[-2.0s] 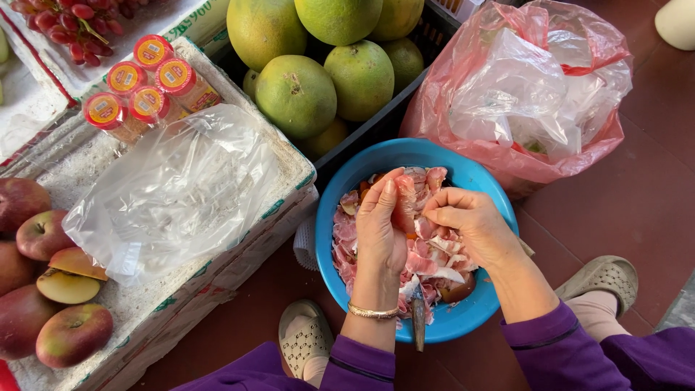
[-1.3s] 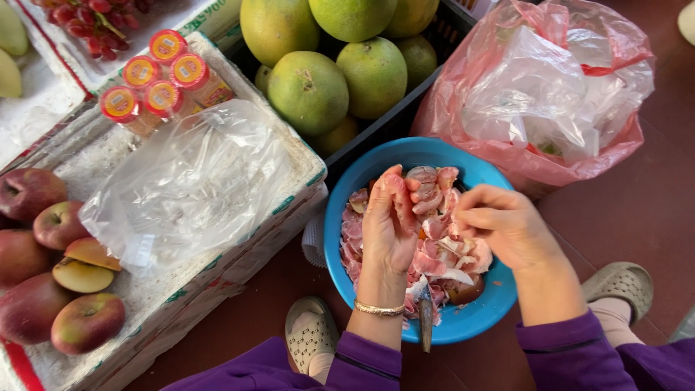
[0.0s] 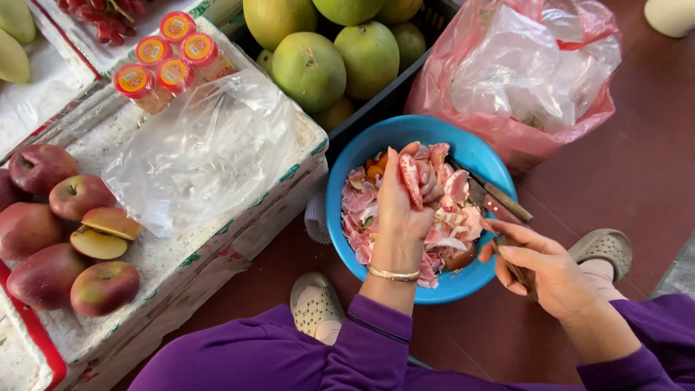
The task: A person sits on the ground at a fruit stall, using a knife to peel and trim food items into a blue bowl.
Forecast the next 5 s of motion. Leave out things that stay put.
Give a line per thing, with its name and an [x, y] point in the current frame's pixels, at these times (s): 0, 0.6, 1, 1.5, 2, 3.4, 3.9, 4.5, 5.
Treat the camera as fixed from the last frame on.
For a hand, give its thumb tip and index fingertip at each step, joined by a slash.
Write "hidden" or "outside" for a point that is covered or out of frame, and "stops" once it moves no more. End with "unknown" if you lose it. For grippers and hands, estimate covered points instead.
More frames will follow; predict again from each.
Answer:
pink pomelo segment: [410, 180] [420, 181] [421, 175] [422, 179] [440, 180] [430, 179] [441, 190] [435, 187] [441, 193]
dark-bladed paring knife: [508, 258] [486, 227] [477, 231] [472, 230] [452, 219] [456, 221] [499, 196] [466, 219] [518, 203]
left hand: [389, 147]/[412, 146] [396, 146]/[421, 151] [397, 140]/[425, 148] [397, 145]/[427, 152] [417, 148]/[438, 153] [407, 156]/[430, 152] [420, 153]/[441, 155] [411, 154]/[436, 155] [419, 155]/[444, 156]
right hand: [506, 254]/[484, 221] [487, 255]/[485, 194] [479, 255]/[481, 195] [468, 254]/[474, 199] [460, 237]/[444, 195] [446, 244]/[443, 189] [490, 221]/[489, 172] [454, 244]/[457, 188] [512, 213]/[501, 154]

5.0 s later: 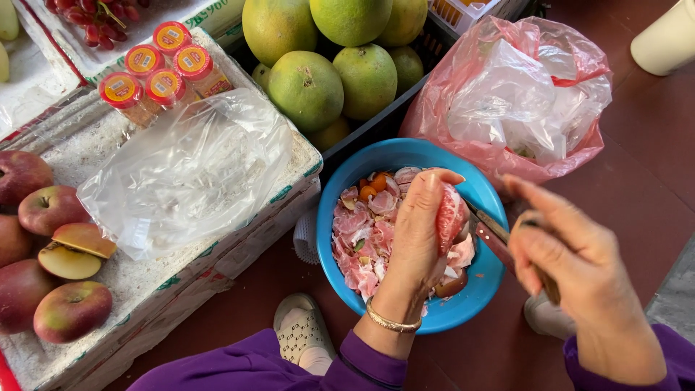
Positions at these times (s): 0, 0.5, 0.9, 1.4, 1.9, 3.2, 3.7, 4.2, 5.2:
pink pomelo segment: [450, 217] [444, 212] [454, 211] [461, 224] [454, 227] [458, 230] [427, 210] [388, 201] [240, 145]
dark-bladed paring knife: [530, 234] [476, 247] [475, 240] [506, 235] [495, 248] [498, 239] [430, 295] [438, 292] hidden
left hand: [430, 179]/[454, 181] [419, 181]/[450, 188] [434, 183]/[456, 187] [449, 188]/[466, 202] [442, 189]/[465, 204] [456, 197]/[470, 208] [407, 178]/[431, 187] [359, 172]/[388, 173] [129, 192]/[160, 174]
right hand: [520, 242]/[511, 183] [472, 276]/[475, 216] [461, 266]/[467, 212] [510, 247]/[498, 204] [504, 279]/[492, 204] [503, 240]/[488, 202] [420, 303]/[420, 278] [450, 226]/[446, 222] [240, 133]/[239, 129]

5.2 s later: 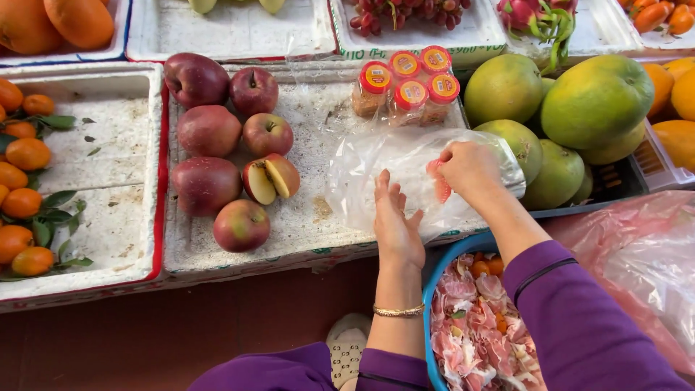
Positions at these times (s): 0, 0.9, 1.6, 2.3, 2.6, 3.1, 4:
pink pomelo segment: [439, 179] [456, 195] stops
pomelo segment with pale membrane: hidden hidden [543, 315] outside outside [619, 374] [648, 390]
left hand: [375, 180]/[381, 171] [542, 316]/[540, 308] [549, 322]/[535, 315] [648, 356]/[645, 346] [631, 350]/[627, 368] [616, 337]/[607, 351] [641, 356]/[635, 364]
right hand: [445, 170]/[442, 165] outside/[522, 379] outside outside outside outside outside

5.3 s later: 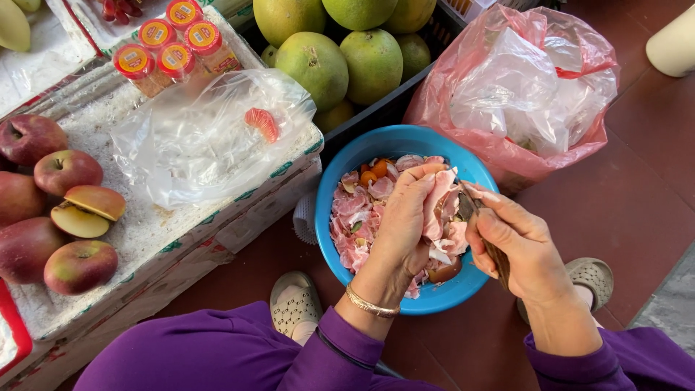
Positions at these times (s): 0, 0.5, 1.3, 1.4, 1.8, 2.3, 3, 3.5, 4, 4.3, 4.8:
dark-bladed paring knife: [481, 228] [475, 213] [424, 284] stops
pomelo segment with pale membrane: [437, 203] [439, 208] [417, 196] [420, 196] [423, 197] [436, 186] [383, 172] [412, 187] [409, 186] [412, 189] [417, 177]
left hand: [430, 173]/[434, 169] [437, 174]/[441, 171] [408, 165]/[411, 173] [411, 167]/[414, 174] [409, 168]/[414, 173] [447, 188]/[451, 167] [381, 161]/[393, 141] [407, 180]/[409, 150] [417, 193]/[409, 157] [418, 192]/[409, 157] [428, 192]/[419, 156]
right hand: [482, 219]/[468, 189] [479, 218]/[470, 185] [438, 217]/[441, 213] [436, 205]/[436, 194] [438, 201]/[436, 196] [453, 199]/[446, 194] [434, 223]/[434, 235] [418, 207]/[418, 204] [423, 214]/[423, 207] [426, 211]/[422, 208] [419, 203]/[419, 199]

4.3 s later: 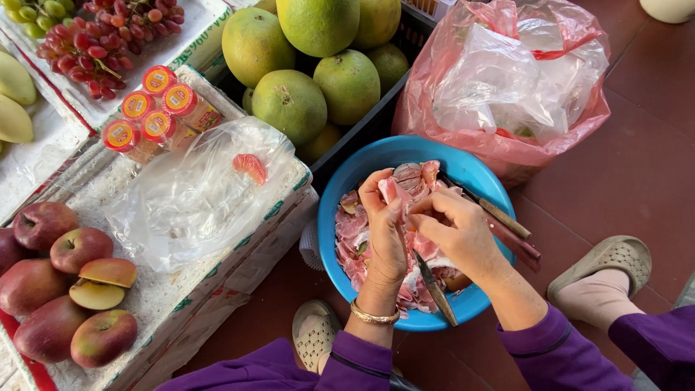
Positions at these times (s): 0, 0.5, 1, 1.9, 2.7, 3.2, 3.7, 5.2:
pomelo segment with pale membrane: [395, 201] [399, 188] [396, 193] [398, 176] [426, 195] [424, 187] [415, 181] [378, 178]
left hand: [400, 205]/[387, 170] [409, 203]/[396, 168] [397, 193]/[385, 170] [410, 189]/[389, 149] [442, 219]/[429, 161] [438, 197]/[440, 168] [429, 189]/[425, 176] [380, 176]/[376, 164]
right hand: [415, 220]/[410, 217] [408, 213]/[408, 208] [419, 217]/[417, 209] [433, 204]/[429, 205] [455, 213]/[454, 199] [450, 201]/[442, 199] [435, 191]/[442, 191] [369, 168]/[367, 171]

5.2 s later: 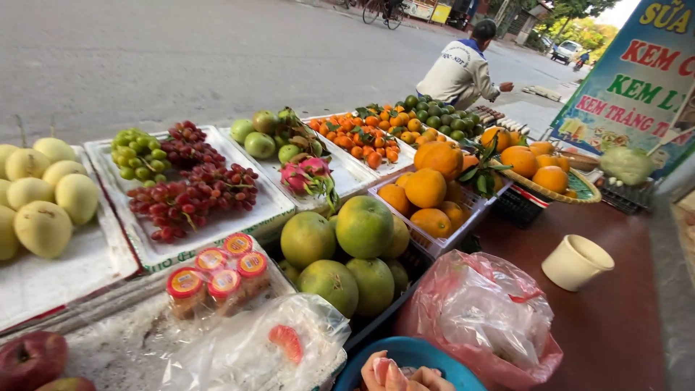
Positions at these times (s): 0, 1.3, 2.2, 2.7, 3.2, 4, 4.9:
pomelo segment with pale membrane: [388, 371] outside [454, 388] [465, 390] [469, 387] stops
left hand: [393, 369]/[385, 356] [445, 385]/outside [455, 389]/[437, 374] outside/[442, 382] outside/[453, 383] outside/[456, 386] outside/[462, 388]
right hand: [400, 360]/[398, 362] [520, 365]/[524, 373] outside/[480, 389] outside outside/[489, 389] outside/[489, 387] [500, 387]/[495, 380]

